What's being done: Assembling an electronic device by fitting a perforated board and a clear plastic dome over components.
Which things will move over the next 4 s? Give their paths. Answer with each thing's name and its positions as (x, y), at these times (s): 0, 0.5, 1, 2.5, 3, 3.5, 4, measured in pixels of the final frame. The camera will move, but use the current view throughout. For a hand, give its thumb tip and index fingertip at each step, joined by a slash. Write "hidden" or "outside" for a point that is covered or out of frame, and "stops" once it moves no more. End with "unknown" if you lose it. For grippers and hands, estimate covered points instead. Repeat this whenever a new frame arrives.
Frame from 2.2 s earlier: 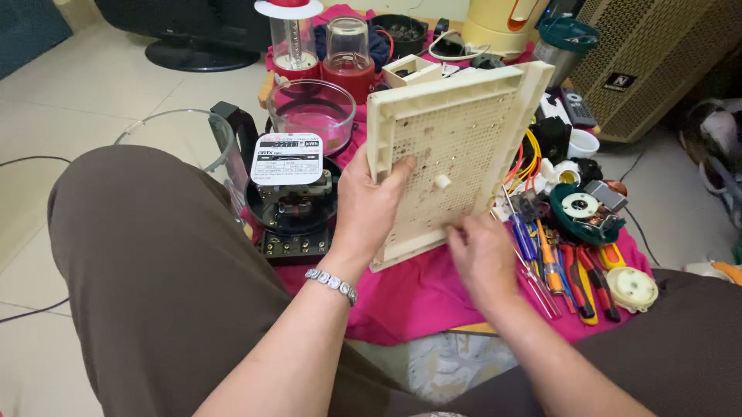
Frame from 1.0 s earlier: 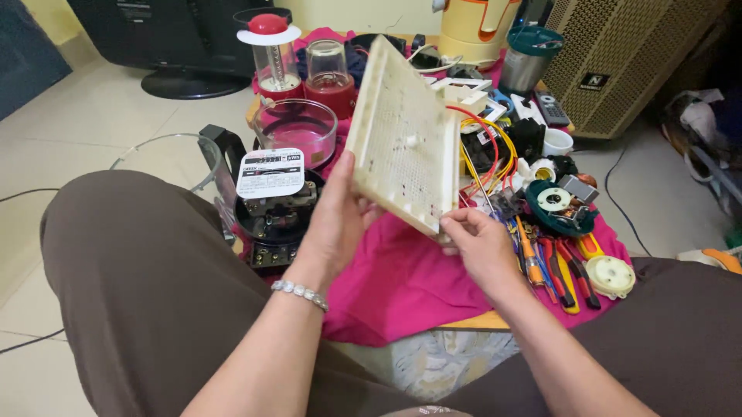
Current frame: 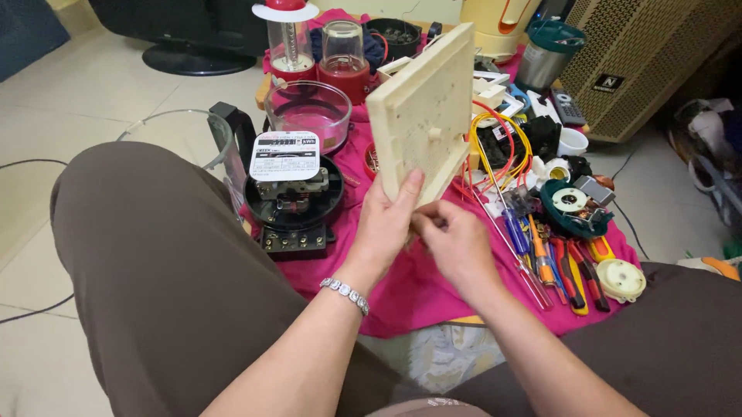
cream perforated plastic board: (427, 122) (438, 144) (438, 147) (432, 148) (433, 150) (436, 150) (439, 151)
left hand: (422, 177)/(418, 164) (414, 177)/(412, 182) (411, 181)/(412, 185) (405, 182)/(410, 188) (406, 184)/(411, 191) stops
right hand: (416, 221)/(415, 217) (414, 235)/(408, 231) (411, 238)/(411, 235) (400, 250)/(401, 244) (397, 253)/(399, 246) (411, 241)/(412, 235) (414, 232)/(415, 229)

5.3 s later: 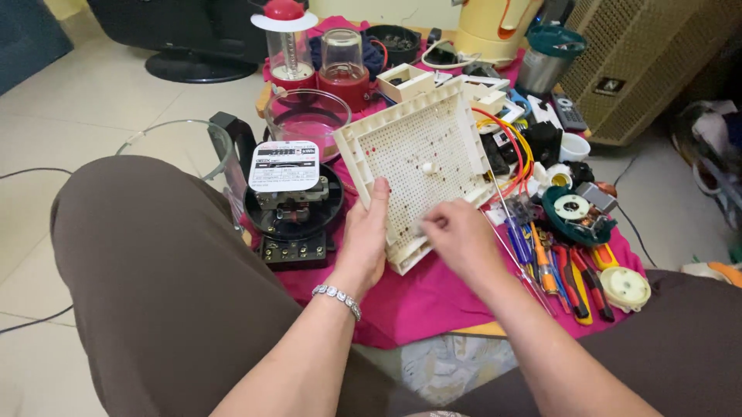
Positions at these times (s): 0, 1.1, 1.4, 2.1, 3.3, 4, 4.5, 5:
small crumpled grey wipe: (425, 226) (407, 230) (403, 221) hidden hidden hidden (448, 191) (425, 221)
left hand: (379, 180)/(391, 188) (376, 176)/(388, 182) (376, 178)/(388, 185) (370, 179)/(386, 187) (362, 174)/(386, 179) (349, 166)/(392, 184) (345, 163)/(374, 177) (377, 175)/(386, 172)
right hand: (428, 230)/(429, 227) (406, 233)/(404, 227) (405, 224)/(405, 215) (415, 215)/(412, 209) (407, 205)/(410, 198) (392, 208)/(391, 204) (452, 192)/(455, 185) (427, 225)/(426, 213)

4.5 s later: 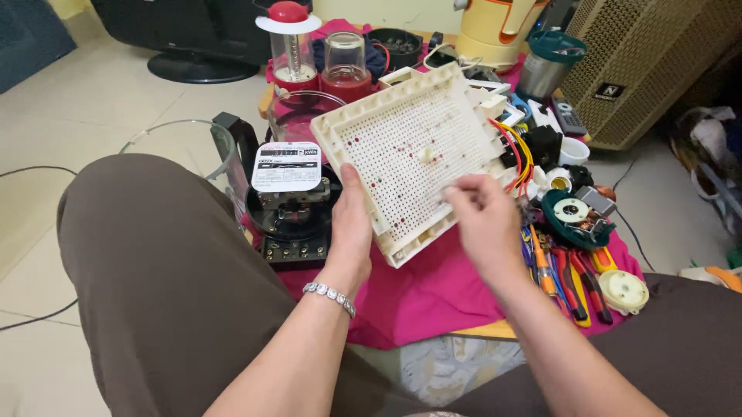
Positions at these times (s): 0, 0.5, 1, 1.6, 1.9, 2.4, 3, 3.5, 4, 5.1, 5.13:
cream perforated plastic board: (414, 159) (412, 173) (410, 170) (402, 165) (401, 161) (403, 156) (413, 151) (407, 140) (405, 139) (412, 142) (410, 144)
small crumpled grey wipe: (446, 193) (424, 223) (397, 245) hidden hidden hidden hidden hidden hidden hidden hidden
left hand: (344, 165)/(373, 179) (376, 177)/(385, 174) (362, 174)/(376, 171) (356, 174)/(365, 172) (359, 171)/(366, 169) (366, 171)/(369, 168) (386, 176)/(384, 165) (379, 172)/(378, 156) (374, 174)/(374, 160) (381, 170)/(383, 155) (382, 171)/(383, 155)
right hand: (450, 195)/(453, 187) (425, 228)/(424, 215) (405, 243)/(406, 238) (399, 243)/(403, 240) (401, 241)/(402, 239) (395, 245)/(398, 241) (395, 251)/(398, 249) (397, 244)/(398, 241) stops

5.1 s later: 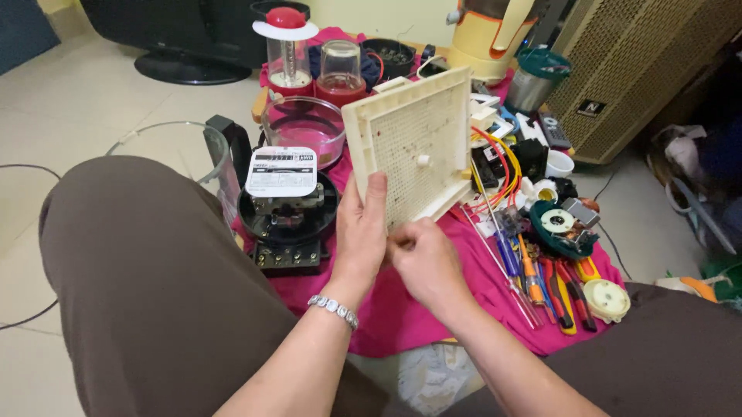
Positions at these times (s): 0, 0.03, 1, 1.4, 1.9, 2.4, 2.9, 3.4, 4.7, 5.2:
cream perforated plastic board: (412, 151) (410, 152) (417, 155) (413, 149) (406, 146) (377, 145) (394, 159) (399, 161) (408, 172) (397, 160)
small crumpled grey wipe: hidden hidden hidden hidden hidden (422, 224) (461, 203) (468, 215) (491, 187) (459, 186)
left hand: (380, 177)/(382, 161) (382, 177)/(382, 162) (387, 178)/(385, 162) (382, 177)/(381, 159) (372, 176)/(375, 162) (325, 160)/(335, 150) (364, 154)/(365, 170) (395, 179)/(397, 187) (382, 198)/(400, 211) (358, 206)/(390, 227)
right hand: (385, 250)/(388, 247) (386, 251)/(389, 249) (386, 253)/(388, 251) (387, 246)/(390, 243) (383, 250)/(386, 248) (426, 223)/(427, 219) (464, 201)/(467, 195) (472, 217)/(476, 215) (489, 191)/(503, 182) (460, 192)/(460, 178)

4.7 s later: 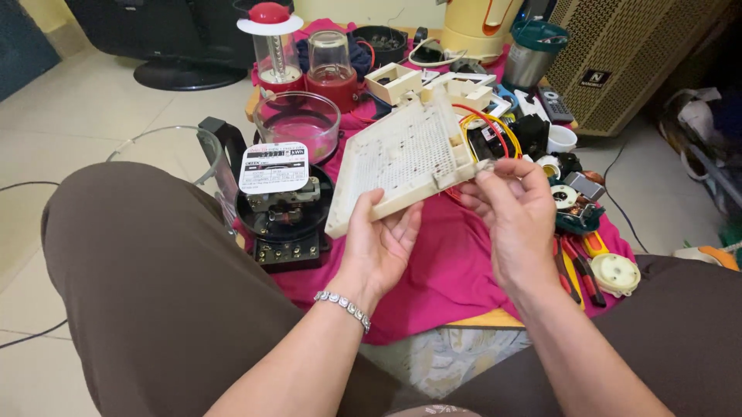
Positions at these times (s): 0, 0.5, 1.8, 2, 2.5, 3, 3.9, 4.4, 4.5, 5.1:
cream perforated plastic board: (400, 160) (387, 148) (363, 114) (364, 112) (360, 106) (355, 107) (362, 108) stops
small crumpled grey wipe: (483, 168) (449, 169) (404, 151) (407, 146) (394, 146) (416, 157) (455, 248) stops
left hand: (375, 189)/(395, 200) (352, 198)/(386, 217) (417, 182)/(400, 124) (418, 180)/(396, 125) (408, 181)/(387, 128) (402, 171)/(384, 132) (390, 158)/(386, 136) (399, 165)/(389, 134) (400, 167)/(389, 136) (397, 161)/(388, 132)
right hand: (483, 172)/(497, 162) (452, 176)/(452, 162) (408, 158)/(412, 145) (411, 153)/(415, 148) (397, 154)/(400, 149) (419, 162)/(424, 143) (485, 232)/(482, 231) (525, 248)/(532, 245) (523, 248)/(529, 244) (517, 238)/(527, 227)

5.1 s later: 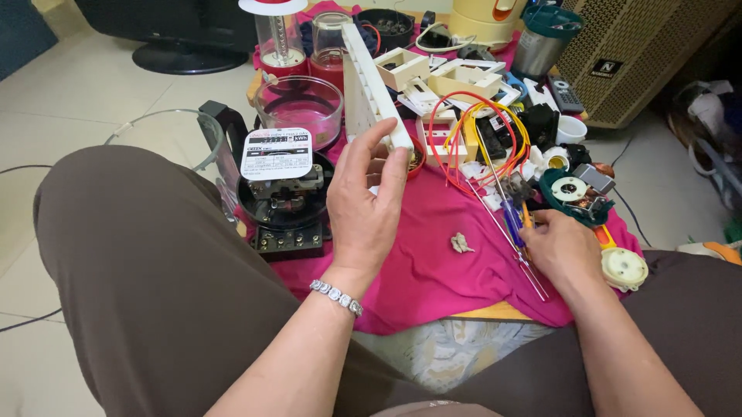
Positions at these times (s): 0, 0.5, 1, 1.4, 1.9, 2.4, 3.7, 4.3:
cream perforated plastic board: (370, 93) (351, 99) (374, 120) (436, 218) (446, 231) (451, 234) stops
small crumpled grey wipe: (460, 242) (456, 241) (476, 213) hidden hidden hidden hidden hidden
left hand: (403, 150)/(394, 119) (388, 159)/(341, 111) (322, 119)/(333, 117) (334, 139)/(364, 173) (343, 144)/(371, 178) (341, 146)/(375, 182) (390, 167)/(386, 182) (388, 165)/(386, 181)
right hand: (524, 231)/(534, 220) (461, 244)/(464, 228) (474, 221)/(478, 205) (493, 181)/(495, 170) (458, 168)/(459, 164) (408, 151)/(407, 148) (509, 150)/(511, 150) (504, 159)/(503, 158)

